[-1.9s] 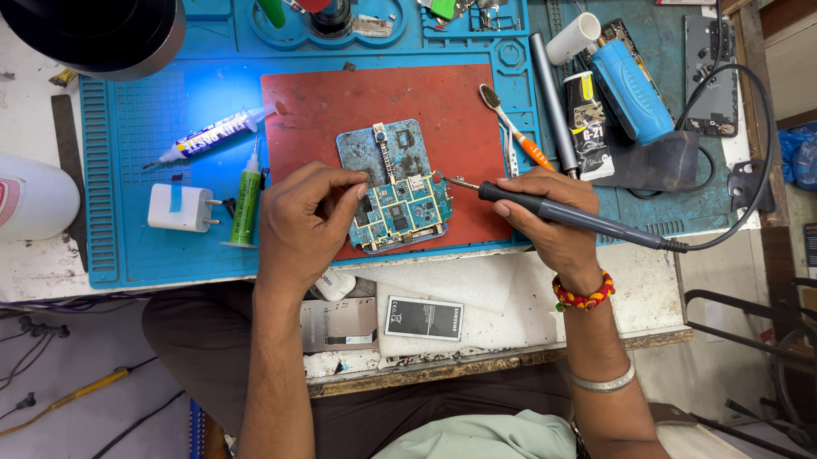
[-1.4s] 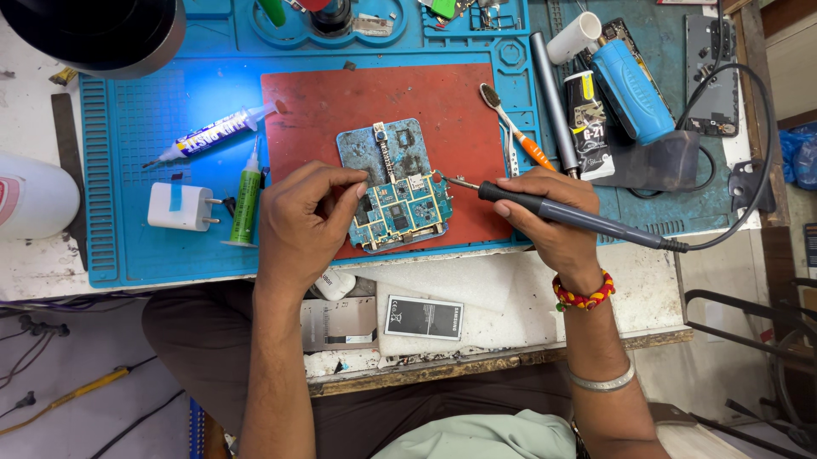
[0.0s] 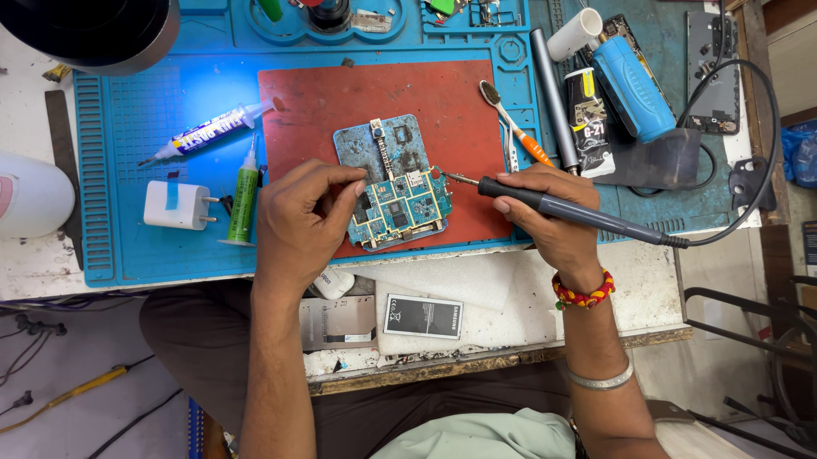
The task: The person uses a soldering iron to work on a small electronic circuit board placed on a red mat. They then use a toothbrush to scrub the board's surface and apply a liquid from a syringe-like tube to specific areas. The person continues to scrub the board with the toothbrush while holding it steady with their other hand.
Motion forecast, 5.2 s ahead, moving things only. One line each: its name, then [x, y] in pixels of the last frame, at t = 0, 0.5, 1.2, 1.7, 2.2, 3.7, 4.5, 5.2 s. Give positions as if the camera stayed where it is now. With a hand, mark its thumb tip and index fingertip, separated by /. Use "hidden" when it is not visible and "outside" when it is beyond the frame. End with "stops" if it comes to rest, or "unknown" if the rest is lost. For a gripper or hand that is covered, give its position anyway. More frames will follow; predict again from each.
grey soldering iron: [562, 209] [562, 209] [561, 208] [560, 208] [557, 210] [566, 200] [568, 193] [570, 194]
right hand: [496, 200]/[501, 175] [494, 200]/[500, 174] [494, 198]/[501, 172] [494, 199]/[499, 173] [491, 203]/[497, 175] [497, 187]/[499, 174] [499, 182]/[500, 168] [501, 181]/[502, 166]

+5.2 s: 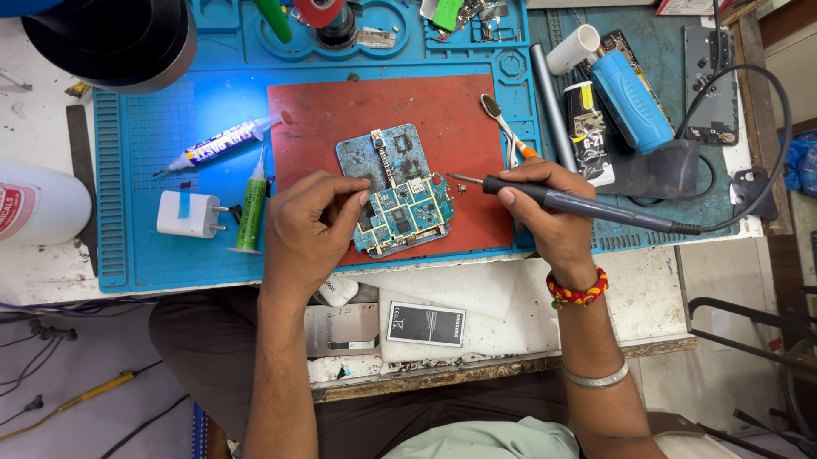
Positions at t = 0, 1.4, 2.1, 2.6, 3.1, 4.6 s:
grey soldering iron: [569, 204] [566, 215] [601, 210] hidden hidden [567, 216]
right hand: [501, 191]/[503, 177] [497, 206]/[500, 194] [557, 181]/[555, 179] outside unknown

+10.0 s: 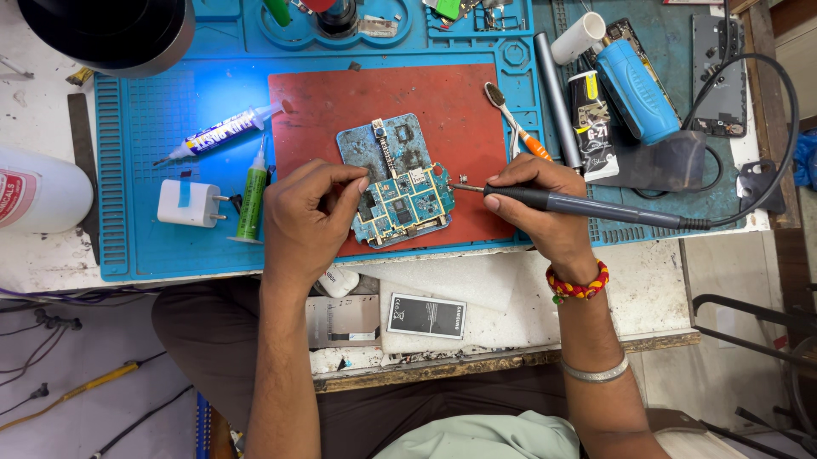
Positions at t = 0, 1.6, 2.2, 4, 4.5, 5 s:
grey soldering iron: [572, 204] [568, 204] [592, 200] hidden hidden hidden
right hand: [487, 198]/[495, 184] [487, 196]/[493, 181] [513, 178]/[513, 168] unknown

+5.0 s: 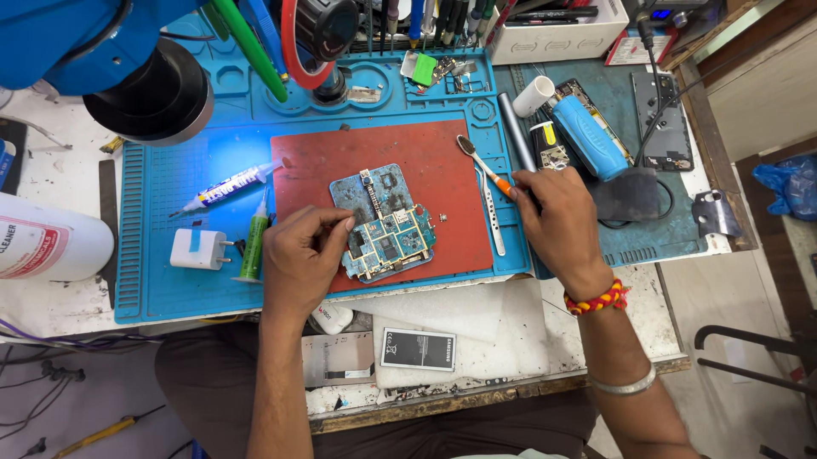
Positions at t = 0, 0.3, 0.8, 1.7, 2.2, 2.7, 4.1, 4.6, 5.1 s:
orange and white toothbrush: [502, 185] [526, 178] [480, 278] [473, 290] [460, 266] [448, 253] [463, 274] [469, 265] [472, 239]
right hand: [513, 192]/[515, 176] [533, 197]/[536, 176] [482, 294]/[472, 255] [480, 321]/[467, 278] [468, 301]/[455, 256] [455, 282]/[444, 242] [469, 298]/[457, 259] [483, 287]/[464, 255] [493, 252]/[469, 233]

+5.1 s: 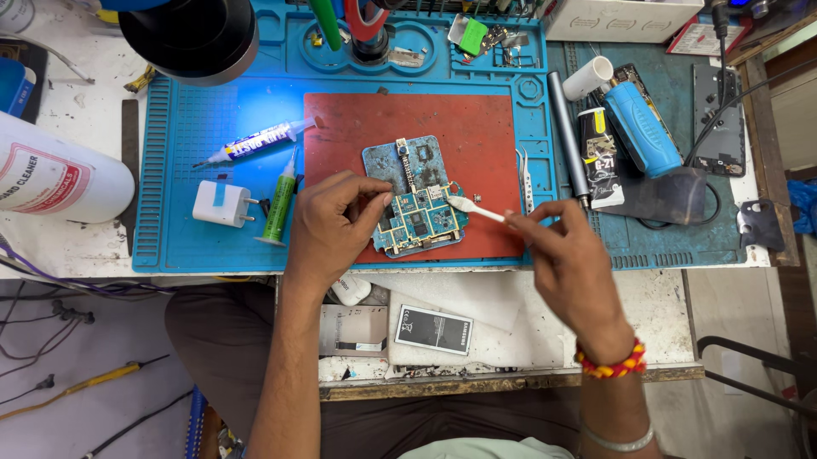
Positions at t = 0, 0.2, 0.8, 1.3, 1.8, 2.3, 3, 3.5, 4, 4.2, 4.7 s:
orange and white toothbrush: [513, 222] [521, 212] [524, 177] [504, 182] [501, 239] [473, 229] [460, 212] [463, 216] stops
right hand: [534, 239]/[513, 215] [520, 220]/[515, 205] [524, 177]/[524, 170] [522, 191]/[510, 173] [511, 267]/[496, 227] [495, 242]/[466, 225] [479, 219]/[445, 211] [484, 222]/[451, 212] [483, 226]/[452, 215] stops

